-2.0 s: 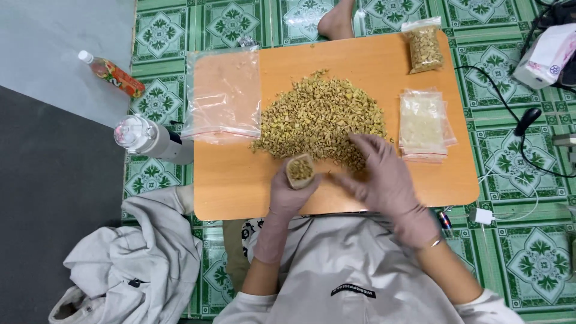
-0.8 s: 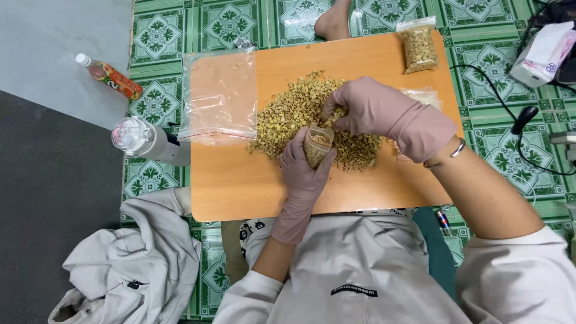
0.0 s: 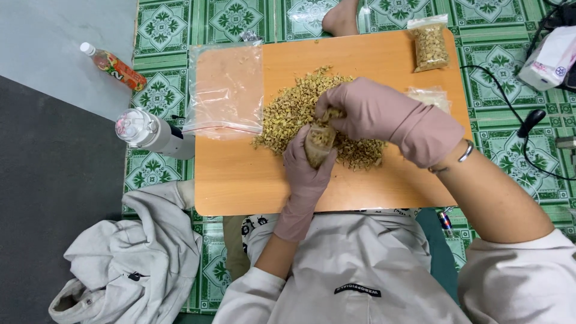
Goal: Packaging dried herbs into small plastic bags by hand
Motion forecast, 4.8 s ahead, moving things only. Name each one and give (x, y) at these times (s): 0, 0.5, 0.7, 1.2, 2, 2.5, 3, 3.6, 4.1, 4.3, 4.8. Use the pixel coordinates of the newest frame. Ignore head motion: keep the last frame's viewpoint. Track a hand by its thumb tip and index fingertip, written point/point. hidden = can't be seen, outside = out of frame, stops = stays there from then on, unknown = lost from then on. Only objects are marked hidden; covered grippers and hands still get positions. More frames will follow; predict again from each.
small zip bag full of herbs: (319, 145) (300, 162) (302, 163) (302, 163) stops
left hand: (334, 150)/(306, 125) (289, 178)/(300, 142) (321, 175)/(302, 141) (317, 167)/(306, 148) (317, 176)/(305, 151) (313, 179)/(310, 155) (315, 173)/(311, 152) (313, 177)/(299, 151) (320, 198)/(299, 153) (310, 179)/(306, 151) (320, 171)/(303, 148)
right hand: (333, 117)/(318, 115) (342, 114)/(325, 104) (350, 111)/(321, 101) (330, 143)/(309, 154) (311, 165)/(303, 163) (314, 166)/(301, 168) (316, 167)/(304, 169) (317, 167)/(304, 171) (306, 163)/(299, 166) (321, 151)/(305, 155) (316, 164)/(309, 166)

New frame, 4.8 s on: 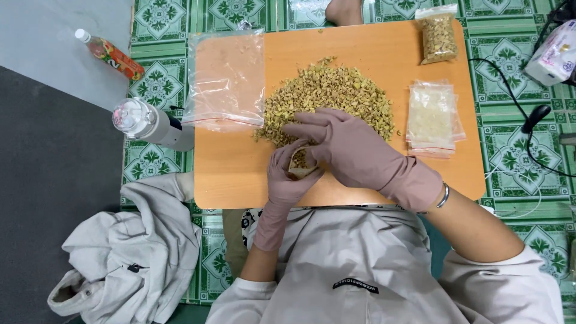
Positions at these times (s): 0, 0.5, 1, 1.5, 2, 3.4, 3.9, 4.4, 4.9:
small zip bag full of herbs: (301, 162) (305, 166) (303, 163) (304, 162) (306, 162) (315, 170) (317, 169) (317, 168) (312, 171)
left hand: (321, 166)/(305, 143) (323, 171)/(304, 146) (322, 167)/(307, 145) (321, 171)/(306, 144) (320, 172)/(310, 145) (318, 165)/(317, 160) (311, 160)/(315, 155) (312, 162)/(310, 153) (307, 179)/(299, 154)
right hand: (319, 160)/(311, 161) (315, 162)/(317, 164) (317, 158)/(313, 160) (328, 163)/(307, 163) (338, 163)/(307, 157) (326, 167)/(323, 159) (324, 163)/(322, 153) (325, 161)/(320, 151) (336, 161)/(319, 158)

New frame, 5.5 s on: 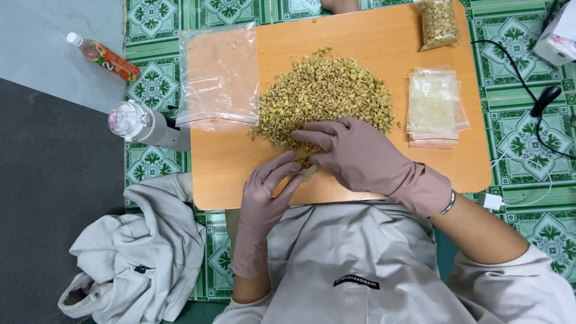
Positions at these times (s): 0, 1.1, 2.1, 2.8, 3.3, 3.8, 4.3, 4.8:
small zip bag full of herbs: (304, 167) (314, 167) (312, 166) (325, 165) (318, 171) (307, 170) (308, 173) (310, 174)
left hand: (301, 174)/(299, 163) (310, 164)/(307, 158) (317, 166)/(302, 145) (321, 163)/(307, 144) (312, 172)/(312, 155) (302, 178)/(294, 163) (299, 170)/(301, 163) (305, 169)/(303, 163)
right hand: (325, 161)/(319, 159) (322, 162)/(316, 152) (318, 166)/(316, 159) (324, 166)/(321, 160) (319, 173)/(314, 163) (321, 168)/(317, 159) (310, 175)/(307, 161) (312, 168)/(307, 163)

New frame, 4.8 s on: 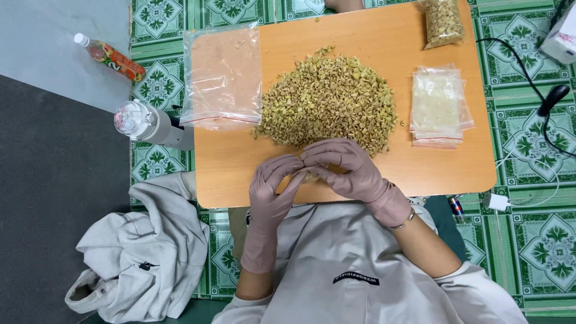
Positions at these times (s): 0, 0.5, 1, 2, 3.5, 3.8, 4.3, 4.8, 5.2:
small zip bag full of herbs: (310, 174) (312, 172) (312, 172) (313, 170) outside (412, 14) (419, 15) stops
small clear zip bag: (436, 103) (436, 103) (436, 103) (436, 103) (436, 103) (436, 103) (436, 103) (443, 101) (375, 172)
left hand: (305, 169)/(303, 163) (303, 166)/(306, 161) (308, 168)/(306, 158) (301, 171)/(302, 163) (254, 181)/(256, 167) (254, 181)/(254, 167) (255, 179)/(256, 164) (290, 185)/(278, 171) (352, 166)/(358, 143)
right hand: (311, 168)/(306, 163) (315, 168)/(311, 161) (315, 171)/(312, 161) (319, 171)/(318, 160) (422, 7)/outside (422, 49)/(422, 17) (436, 148)/(431, 120) (461, 136)/(452, 111) (395, 179)/(379, 158)

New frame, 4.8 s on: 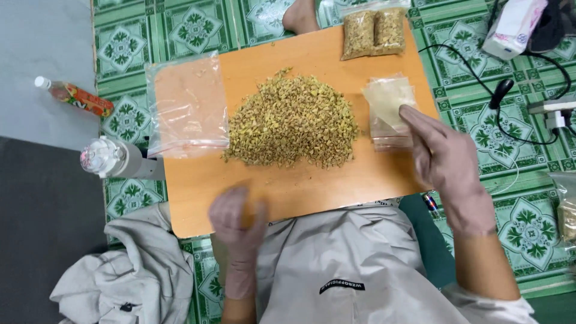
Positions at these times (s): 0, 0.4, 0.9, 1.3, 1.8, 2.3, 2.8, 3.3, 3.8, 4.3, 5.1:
small clear zip bag: (391, 108) (337, 181) (323, 176) (281, 183) (210, 164) (233, 159) (238, 164) stops
left hand: (263, 202)/(249, 190) (320, 177)/(319, 155) (341, 190)/(316, 151) (296, 193)/(275, 165) (222, 172)/(205, 149) (246, 166)/(236, 137) (257, 178)/(230, 138) (257, 173)/(229, 144) (256, 168)/(239, 143) (257, 166)/(239, 141) (258, 162)/(239, 139)
right hand: (415, 137)/(402, 116) (358, 185)/(339, 168) (336, 181)/(324, 152) (329, 174)/(316, 151) (343, 176)/(337, 154) (350, 175)/(343, 153) (306, 152)/(294, 129) (295, 130)/(285, 107) (281, 126)/(274, 109) (265, 134)/(259, 122) (272, 131)/(243, 129)

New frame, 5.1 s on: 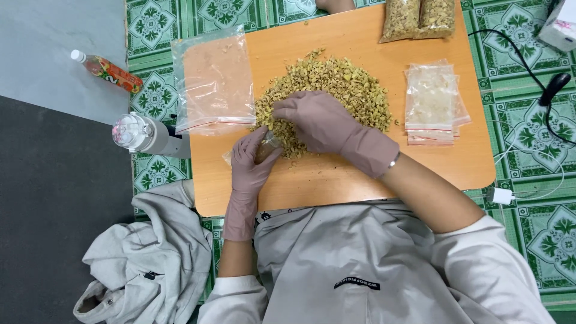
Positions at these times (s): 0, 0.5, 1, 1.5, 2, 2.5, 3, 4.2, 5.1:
right hand: (299, 121)/(270, 117) (300, 123)/(271, 122) (289, 130)/(291, 126) (288, 135)/(282, 124) (295, 148)/(282, 114) (292, 137)/(268, 111) (308, 114)/(311, 121) (291, 129)/(289, 123) (284, 136)/(274, 117)

